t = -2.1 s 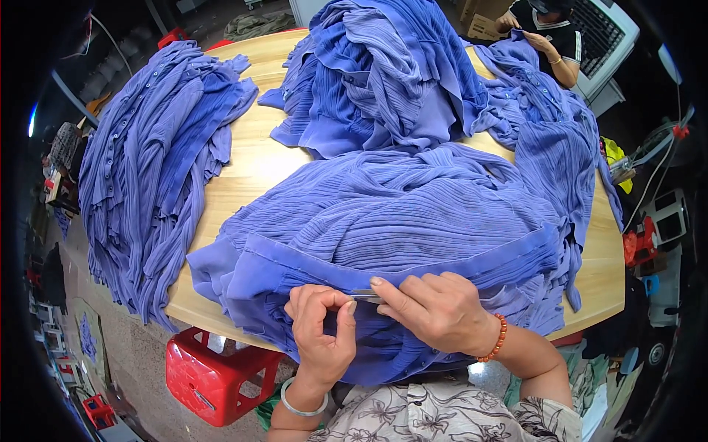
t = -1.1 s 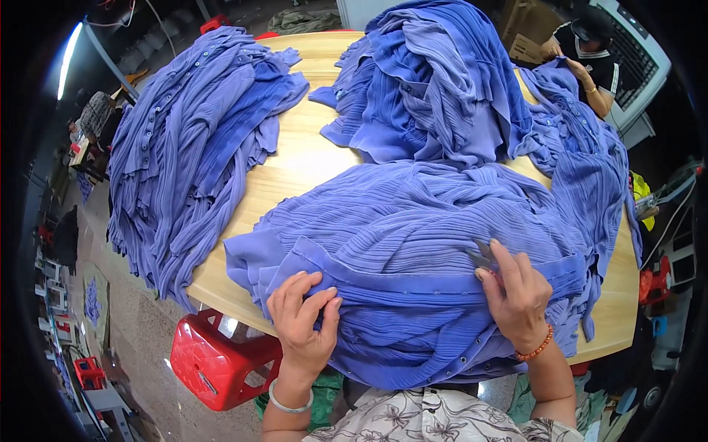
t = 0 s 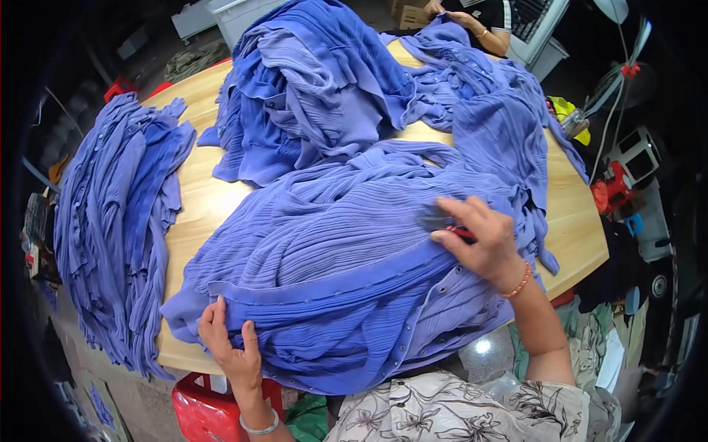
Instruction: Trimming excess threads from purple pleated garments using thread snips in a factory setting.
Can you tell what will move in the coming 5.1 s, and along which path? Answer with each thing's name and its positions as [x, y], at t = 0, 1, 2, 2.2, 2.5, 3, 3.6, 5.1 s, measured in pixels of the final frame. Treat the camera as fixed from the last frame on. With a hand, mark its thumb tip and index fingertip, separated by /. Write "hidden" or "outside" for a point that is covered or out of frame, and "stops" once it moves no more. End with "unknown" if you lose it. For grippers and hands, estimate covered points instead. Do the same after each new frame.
red-handled thread snips: [448, 225] [497, 194] [515, 207] [495, 206] [503, 213] [490, 218] [526, 248] [534, 251]
purple pleated garment: [343, 249] [390, 235] [363, 233] [373, 226] [409, 202] [431, 205] [397, 245] [406, 251]
left hand: [250, 321]/[220, 298] [237, 313]/[212, 294] [225, 296]/[209, 273] [186, 295]/[173, 278] [234, 241]/[221, 229] [271, 207]/[259, 178] [201, 344]/[198, 336] [216, 364]/[211, 361]
right hand: [436, 234]/[443, 200] [490, 197]/[496, 186] [512, 213]/[510, 205] [482, 204]/[482, 200] [497, 216]/[500, 208] [484, 224]/[486, 217] [517, 248]/[518, 239] [527, 255]/[529, 246]

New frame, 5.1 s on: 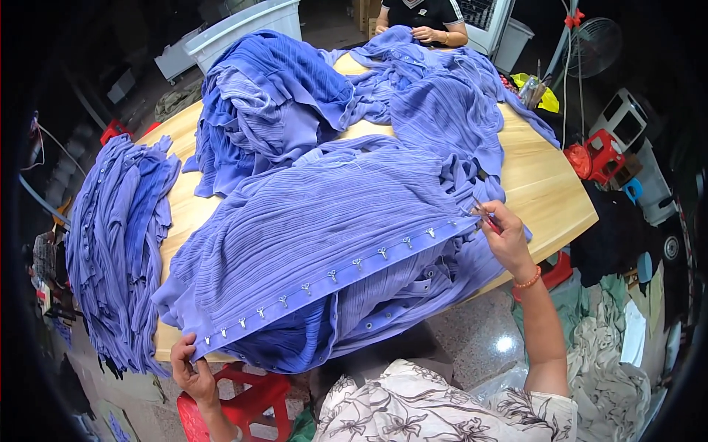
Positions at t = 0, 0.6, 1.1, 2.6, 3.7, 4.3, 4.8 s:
red-handled thread snips: [487, 218] [491, 213] [498, 209] [479, 206] hidden [437, 173] [444, 153]
purple pleated garment: [326, 227] [316, 235] [307, 237] [319, 218] [326, 252] stops
purple pleated garment: [445, 119] [445, 119] [445, 119] [445, 119] [440, 125] [439, 140] [332, 129]
left hand: [197, 354]/[190, 348] [203, 353]/[197, 352] [207, 348]/[200, 350] [193, 331]/[192, 332] [267, 222]/[258, 196] [390, 155]/[381, 133] [191, 80]/[220, 55]
right hand: [481, 223]/[480, 213] [487, 217]/[484, 208] [488, 211]/[485, 201] [472, 208]/[468, 199] [483, 164]/[482, 164] [420, 164]/[414, 140] [427, 165]/[441, 128]

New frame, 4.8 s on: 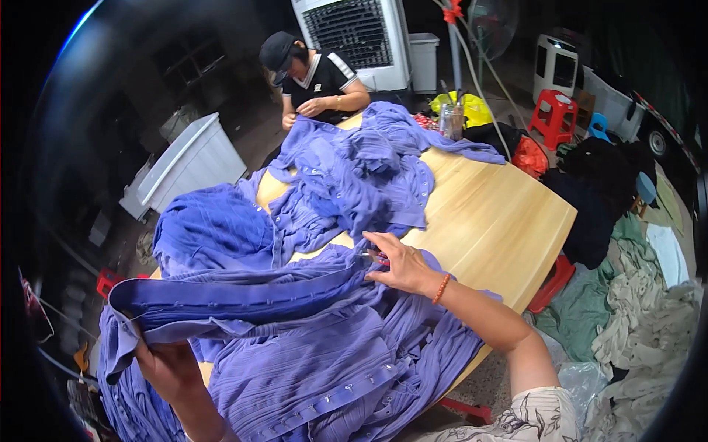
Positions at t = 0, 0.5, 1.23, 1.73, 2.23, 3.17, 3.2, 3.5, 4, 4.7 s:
red-handled thread snips: [378, 257] [359, 268] [337, 328] [368, 335] [341, 263] [377, 207] [374, 209] [384, 211] [382, 224] [361, 232]
purple pleated garment: [260, 296] [266, 335] [247, 379] [236, 392] [238, 383] [244, 354] [244, 356] [243, 357] [249, 357] [236, 354]
left hand: [133, 328]/[138, 301] [171, 387]/[171, 370] [191, 420]/[190, 415] [211, 434]/[204, 424] [194, 426]/[187, 418] [234, 421]/[219, 421] [226, 417]/[214, 417] [224, 430]/[217, 426] [252, 427]/[231, 417] [128, 376]/[128, 368]
right hand: [366, 278]/[365, 233] [364, 274]/[354, 262] [342, 338]/[321, 319] [364, 354]/[362, 338] [339, 260]/[328, 259] [370, 213]/[365, 210] [369, 215]/[364, 211] [376, 217]/[372, 213] [369, 229]/[369, 226] [352, 238]/[353, 232]

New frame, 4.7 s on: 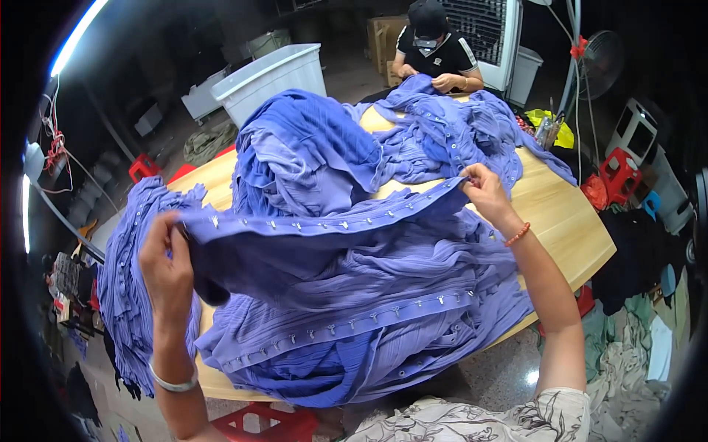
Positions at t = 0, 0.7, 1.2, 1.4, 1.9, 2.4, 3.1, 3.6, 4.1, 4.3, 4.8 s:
red-handled thread snips: [469, 180] [463, 207] [505, 202] [459, 240] [487, 185] [440, 261] [474, 288] [502, 270] [365, 281] [381, 265] [385, 262]
purple pleated garment: [321, 243] [384, 118] [415, 107] [422, 112] [349, 142] [334, 269] [335, 285] [317, 293] [288, 300] [279, 307] [277, 309]
left hand: [179, 225]/[184, 216] outside unknown
right hand: [461, 182]/[462, 179] [462, 207]/[461, 200] [486, 204]/[494, 190] [440, 259]/[457, 202] [477, 184]/[481, 167] [443, 253]/[426, 245] [479, 276]/[457, 265] [513, 263]/[488, 242] [372, 269]/[348, 264] [382, 259]/[355, 253] [388, 258]/[360, 251]

